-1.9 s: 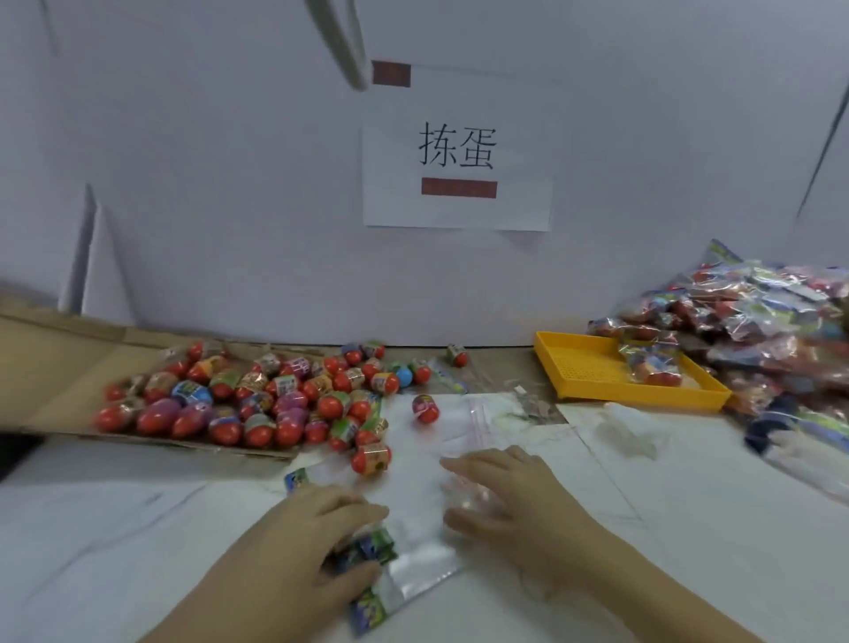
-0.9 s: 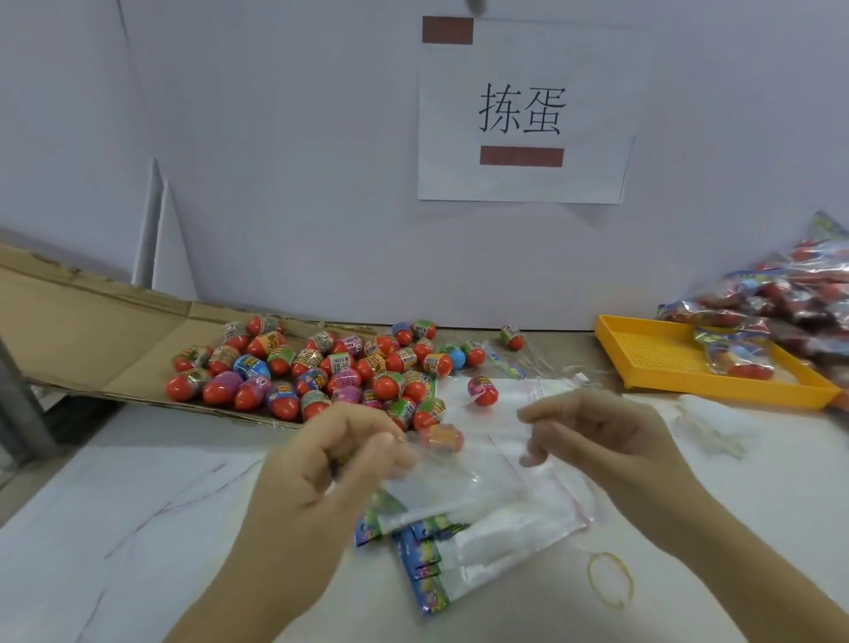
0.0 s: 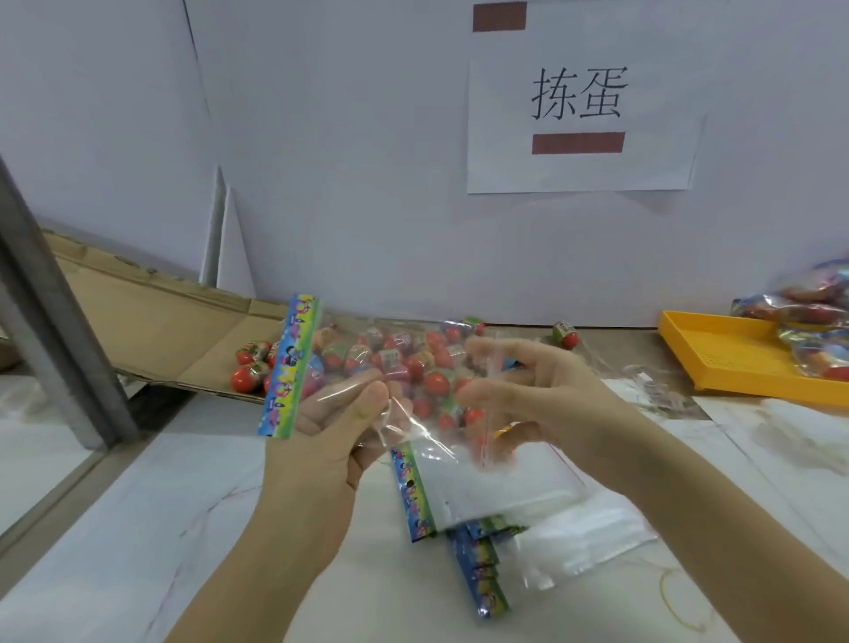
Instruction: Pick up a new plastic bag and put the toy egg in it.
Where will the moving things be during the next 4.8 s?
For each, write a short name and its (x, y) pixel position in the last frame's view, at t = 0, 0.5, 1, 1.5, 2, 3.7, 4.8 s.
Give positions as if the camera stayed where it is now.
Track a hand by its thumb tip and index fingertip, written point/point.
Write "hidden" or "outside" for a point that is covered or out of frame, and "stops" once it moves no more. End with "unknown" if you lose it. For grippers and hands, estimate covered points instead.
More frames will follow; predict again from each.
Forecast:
clear plastic bag with colorful header: (385, 384) (388, 538) (431, 564) (415, 474) (439, 454) (404, 456) (432, 451)
red toy egg with orange label: (487, 439) (493, 438) (498, 437) (502, 436) (467, 362) (405, 406) (397, 450)
left hand: (381, 400)/(388, 381) (451, 523)/(460, 462) (420, 536)/(459, 507) (424, 468)/(425, 450) (455, 471)/(442, 391) (418, 420)/(400, 361) (413, 395)/(417, 374)
right hand: (466, 395)/(457, 353) (462, 460)/(419, 428) (473, 473)/(448, 441) (489, 444)/(476, 439) (462, 360)/(461, 330) (720, 495)/(668, 448) (414, 430)/(421, 421)

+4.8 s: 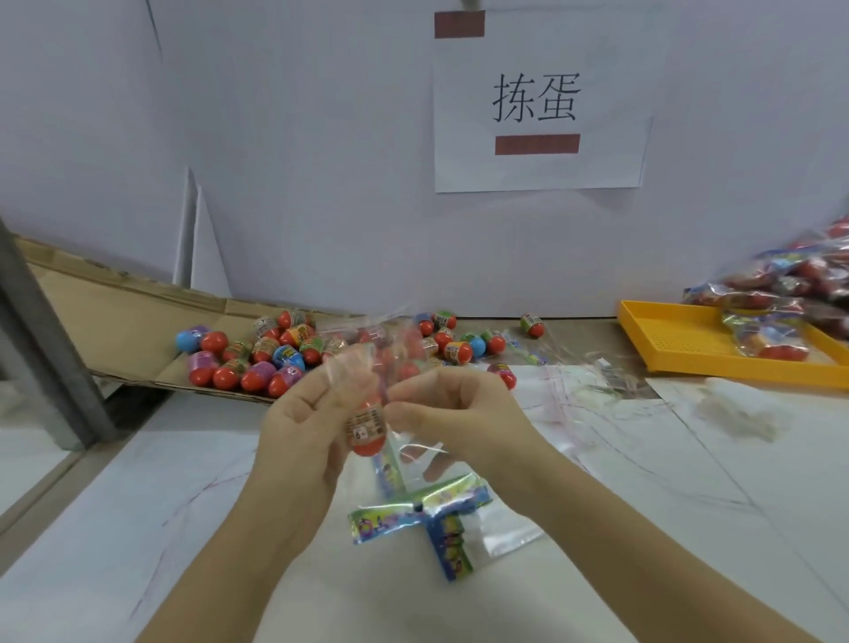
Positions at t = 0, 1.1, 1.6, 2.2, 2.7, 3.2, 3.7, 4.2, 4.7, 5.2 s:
clear plastic bag with colorful header: (398, 431) (389, 411) (399, 413) (412, 416) (409, 416) (410, 424) (411, 424) (402, 406) (392, 380) (370, 382)
red toy egg with orange label: (366, 431) (366, 418) (373, 427) (383, 432) (385, 427) (388, 465) (395, 456) (386, 449) (371, 399) (352, 422)
red toy egg with green label: hidden (463, 320) (464, 275) (434, 351) (425, 374) (422, 388) (416, 387) (421, 400) (416, 403) (402, 398)
left hand: (377, 378)/(384, 362) (412, 431)/(374, 360) (425, 443)/(388, 367) (440, 459)/(400, 352) (437, 447)/(412, 361) (423, 423)/(414, 373) (423, 421)/(397, 354) (411, 408)/(406, 372) (407, 409)/(408, 387) (356, 385)/(378, 384)
right hand: (382, 413)/(389, 405) (483, 317)/(454, 288) (450, 284)/(460, 235) (428, 365)/(413, 338) (424, 361)/(418, 351) (412, 363)/(393, 351) (391, 359)/(387, 344) (384, 373)/(385, 375) (398, 372)/(396, 366) (422, 316)/(412, 313)

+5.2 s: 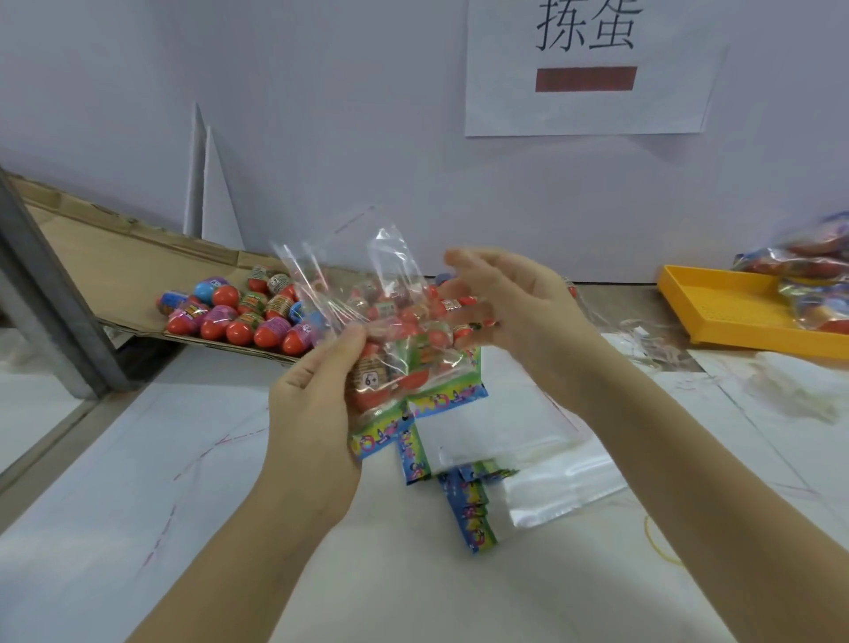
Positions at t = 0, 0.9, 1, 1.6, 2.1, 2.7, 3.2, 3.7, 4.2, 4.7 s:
clear plastic bag with colorful header: (391, 338) (406, 342) (425, 354) (437, 352) (437, 361) (396, 355) (386, 353) (418, 364) stops
red toy egg with orange label: (371, 382) (383, 371) (392, 379) (405, 383) (407, 393) (380, 410) (374, 408) (382, 413) (391, 418) (400, 423)
red toy egg with green label: (427, 358) (426, 386) (436, 396) (450, 399) (450, 412) (419, 391) (415, 387) (429, 407) (434, 407) (443, 403)
red toy egg with gray label: hidden (511, 199) (499, 183) (432, 301) (423, 343) (367, 337) (363, 337) (397, 351) (399, 359) (397, 349)
red toy egg with green barcode label: hidden hidden hidden hidden hidden (461, 336) (466, 357) (451, 257) (438, 311) hidden
left hand: (376, 341)/(401, 341) (438, 384)/(407, 304) (447, 394)/(419, 313) (461, 388)/(436, 319) (459, 383)/(458, 346) (406, 348)/(409, 314) (403, 341)/(405, 323) (439, 367)/(436, 334) (442, 369)/(443, 337) (432, 364)/(433, 330)
right hand: (451, 267)/(439, 265) (531, 189)/(522, 173) (521, 175)/(526, 153) (435, 270)/(435, 273) (417, 333)/(415, 318) (484, 272)/(468, 230) (458, 374)/(454, 349) (431, 250)/(441, 216) (417, 307)/(416, 287) (407, 327)/(404, 249)

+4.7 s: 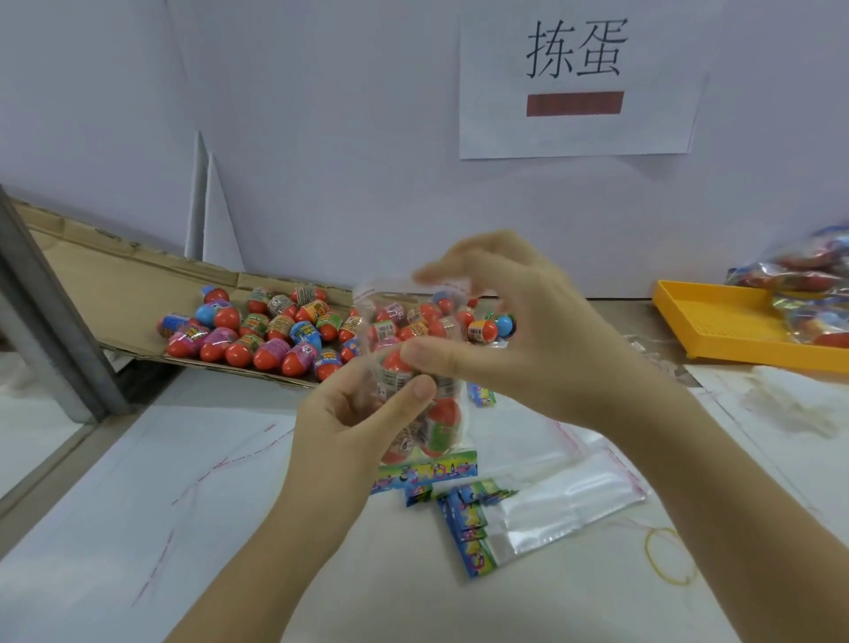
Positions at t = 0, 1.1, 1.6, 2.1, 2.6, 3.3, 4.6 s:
clear plastic bag with colorful header: (414, 387) (409, 430) (417, 435) (424, 438) (426, 432) (427, 436) (398, 432)
red toy egg with orange label: (397, 447) (390, 470) hidden hidden hidden hidden (373, 463)
red toy egg with green label: (439, 426) (431, 453) (417, 464) (427, 464) (423, 468) (426, 468) (421, 453)
red toy egg with gray label: (393, 373) hidden hidden hidden hidden hidden (418, 396)
red toy egg with green barcode label: hidden (397, 410) (415, 419) (419, 427) (422, 428) (415, 423) (381, 401)
left hand: (428, 387)/(429, 353) (386, 360)/(380, 304) (410, 373)/(393, 314) (403, 392)/(405, 331) (418, 386)/(417, 321) (406, 384)/(416, 312) (354, 356)/(366, 331)
right hand: (402, 352)/(399, 275) (397, 328)/(389, 318) (409, 305)/(410, 324) (409, 314)/(394, 315) (411, 315)/(406, 320) (429, 312)/(432, 327) (618, 333)/(627, 342)

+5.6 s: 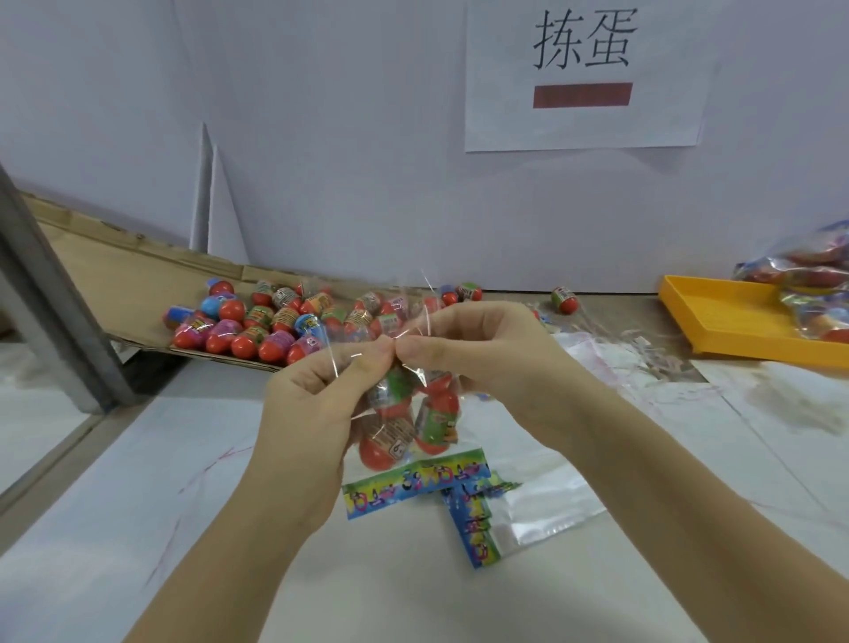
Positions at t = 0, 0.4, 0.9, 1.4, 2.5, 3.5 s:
clear plastic bag with colorful header: (402, 404) (411, 380) (400, 379) (414, 385) (450, 393) (460, 387)
red toy egg with orange label: (386, 443) (398, 422) (383, 417) (395, 414) (429, 415) (444, 420)
red toy egg with green label: (436, 422) (450, 404) (433, 401) (445, 398) (481, 391) (494, 389)
red toy egg with gray label: (432, 375) (437, 345) (418, 345) (428, 342) (457, 346) (458, 337)
red toy egg with green barcode label: (390, 390) (395, 361) (377, 362) (389, 359) (412, 368) (421, 373)
left hand: (389, 348)/(412, 354) (358, 335)/(377, 303) (341, 335)/(355, 310) (346, 341)/(361, 319) (364, 344)/(387, 352) (356, 376)/(384, 394)
right hand: (391, 350)/(391, 346) (426, 315)/(409, 314) (441, 325)/(435, 321) (456, 327)/(447, 317) (507, 310)/(499, 296) (516, 306)/(508, 290)

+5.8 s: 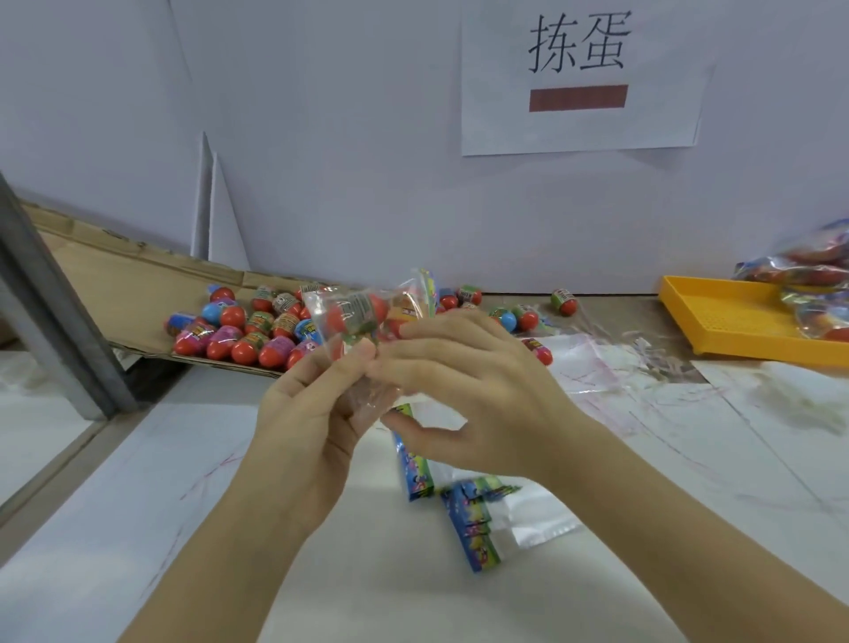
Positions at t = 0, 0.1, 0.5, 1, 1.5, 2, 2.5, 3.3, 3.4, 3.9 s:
clear plastic bag with colorful header: hidden (386, 338) (414, 353) (411, 366) (438, 317) (423, 314) (416, 334) (400, 321) (385, 336) (381, 315)
red toy egg with orange label: hidden (405, 312) (430, 326) (422, 350) (453, 296) (433, 295) (427, 311) (412, 309) (402, 329) (402, 314)
red toy egg with green label: hidden (422, 349) (444, 386) (432, 399) (453, 346) (431, 341) (431, 359) (386, 325) (381, 321) (356, 301)
red toy egg with gray label: hidden (350, 309) (374, 337) (367, 355) (403, 280) (388, 280) (374, 312) (357, 316) (342, 336) (384, 354)
red toy egg with green barcode label: hidden hidden (377, 384) (375, 398) (399, 327) (379, 324) (375, 354) (355, 345) (353, 343) (342, 338)

